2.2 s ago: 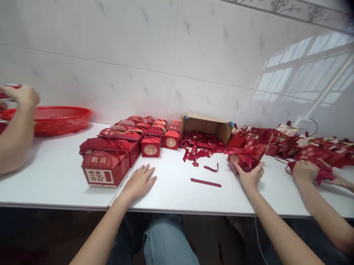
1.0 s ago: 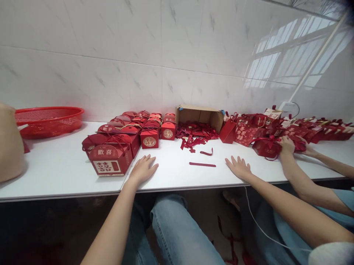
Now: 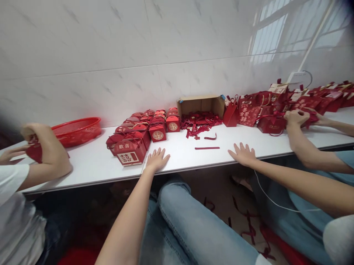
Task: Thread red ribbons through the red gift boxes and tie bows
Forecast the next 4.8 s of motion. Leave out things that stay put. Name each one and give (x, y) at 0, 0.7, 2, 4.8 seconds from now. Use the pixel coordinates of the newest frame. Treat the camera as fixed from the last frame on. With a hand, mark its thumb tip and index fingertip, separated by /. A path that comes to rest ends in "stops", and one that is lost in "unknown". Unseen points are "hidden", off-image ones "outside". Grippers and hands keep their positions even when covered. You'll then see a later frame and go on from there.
left hand: (169, 155)/(164, 149) (158, 192)/(161, 187) (158, 193)/(162, 189) (141, 157)/(107, 158)
right hand: (228, 150)/(234, 144) (238, 158)/(234, 154) unknown

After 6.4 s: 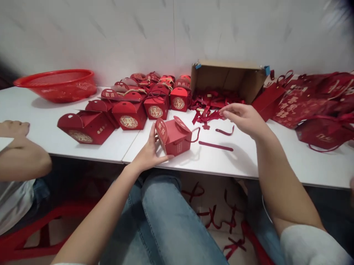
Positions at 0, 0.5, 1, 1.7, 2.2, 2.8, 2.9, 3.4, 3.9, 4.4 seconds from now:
red gift box with double-happiness label and cord handle: (174, 138) (170, 132) (192, 110) stops
long red satin ribbon: hidden (196, 116) (206, 106) (234, 75) (198, 111) (200, 109) (201, 109) (202, 98) (232, 64) (256, 66)
left hand: (173, 158)/(156, 122) (168, 147)/(152, 120) (187, 122)/(182, 97) (182, 116)/(175, 95) (184, 110)/(186, 114) (167, 101)/(168, 105) (164, 102)/(165, 104) (162, 100)/(160, 105) (165, 104)/(162, 109) (178, 131)/(173, 137)
right hand: (223, 114)/(219, 114) (207, 113)/(200, 111) unknown

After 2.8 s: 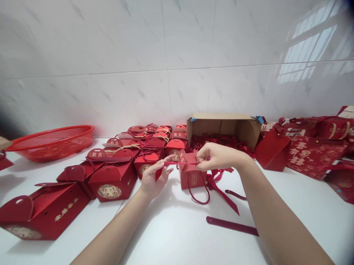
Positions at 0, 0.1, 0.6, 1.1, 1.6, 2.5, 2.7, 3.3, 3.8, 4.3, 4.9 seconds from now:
long red satin ribbon: (206, 174) (207, 174) (207, 163) (236, 129) (272, 135) (240, 175) (240, 175) (240, 177) (239, 181) (223, 207) (222, 208)
left hand: (164, 163)/(166, 167) (161, 163)/(162, 166) (159, 160)/(156, 167) (162, 164)/(159, 171) (179, 213)/(171, 219) (190, 181)/(176, 185) (191, 182)/(180, 188) (191, 181)/(177, 186) (191, 182)/(177, 186) (191, 182)/(180, 189) (189, 177)/(179, 189)
right hand: (203, 167)/(213, 162) (208, 172)/(216, 163) (236, 171)/(245, 159) (329, 100)/(324, 99) outside/(342, 74) (211, 155)/(220, 161) (213, 156)/(222, 159) (209, 155)/(220, 157) (204, 154)/(212, 159) (198, 150)/(204, 156) (193, 153)/(191, 146)

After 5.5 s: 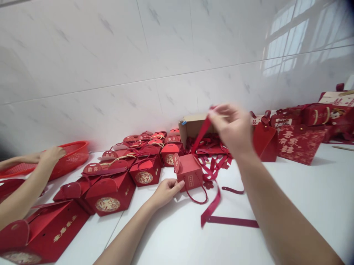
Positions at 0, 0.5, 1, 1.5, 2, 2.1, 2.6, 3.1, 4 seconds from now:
long red satin ribbon: (209, 172) (214, 170) (218, 167) (207, 175) (207, 178) (207, 177) (207, 178) (205, 180) (204, 172)
left hand: (184, 182)/(176, 194) (184, 181)/(176, 193) (184, 181)/(177, 193) (184, 181)/(177, 194) (184, 181)/(177, 194) (184, 181)/(178, 194) (171, 168)/(172, 165) (169, 169)/(175, 160) (165, 171)/(163, 165)

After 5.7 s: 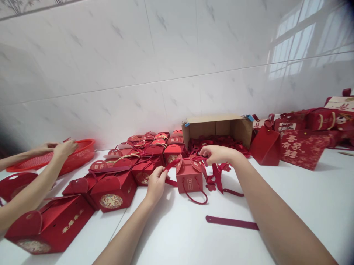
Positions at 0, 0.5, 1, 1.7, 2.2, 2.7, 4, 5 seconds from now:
red gift box with double-happiness label and cord handle: (190, 177) (189, 177) (184, 184) (183, 184) (183, 184) (184, 184) (191, 185) (190, 182)
long red satin ribbon: (201, 163) (202, 165) (194, 166) (195, 167) (195, 168) (187, 166) (190, 170) (194, 160)
left hand: (167, 170)/(167, 174) (166, 166)/(167, 172) (160, 163)/(155, 179) (162, 167)/(153, 177) (161, 166)/(152, 176) (164, 170)/(156, 178) (176, 178)/(173, 183) (171, 174)/(174, 174)
right hand: (209, 164)/(200, 156) (195, 162)/(196, 161) (193, 164)/(193, 165) (186, 165)/(193, 165) (192, 164)/(191, 163) (194, 163)/(198, 163) (209, 181)/(211, 174) (200, 156)/(199, 138)

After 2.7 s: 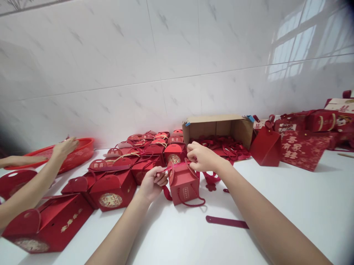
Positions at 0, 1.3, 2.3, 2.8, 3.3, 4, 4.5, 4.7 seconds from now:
red gift box with double-happiness label and cord handle: (184, 184) (192, 185) (191, 181) (188, 181) (185, 180) (182, 188) (180, 201) (185, 194)
long red satin ribbon: (187, 166) (190, 170) (194, 159) (195, 151) (193, 146) (186, 159) (187, 166) (189, 163)
left hand: (164, 170)/(156, 178) (176, 177)/(173, 183) (171, 173)/(174, 174) (168, 135)/(169, 137) unknown
right hand: (194, 163)/(199, 163) (209, 181)/(211, 174) (201, 155)/(199, 138) (200, 124)/(196, 127) (204, 114)/(202, 118) (197, 113)/(198, 112) (201, 109)/(200, 109) (205, 106)/(203, 106)

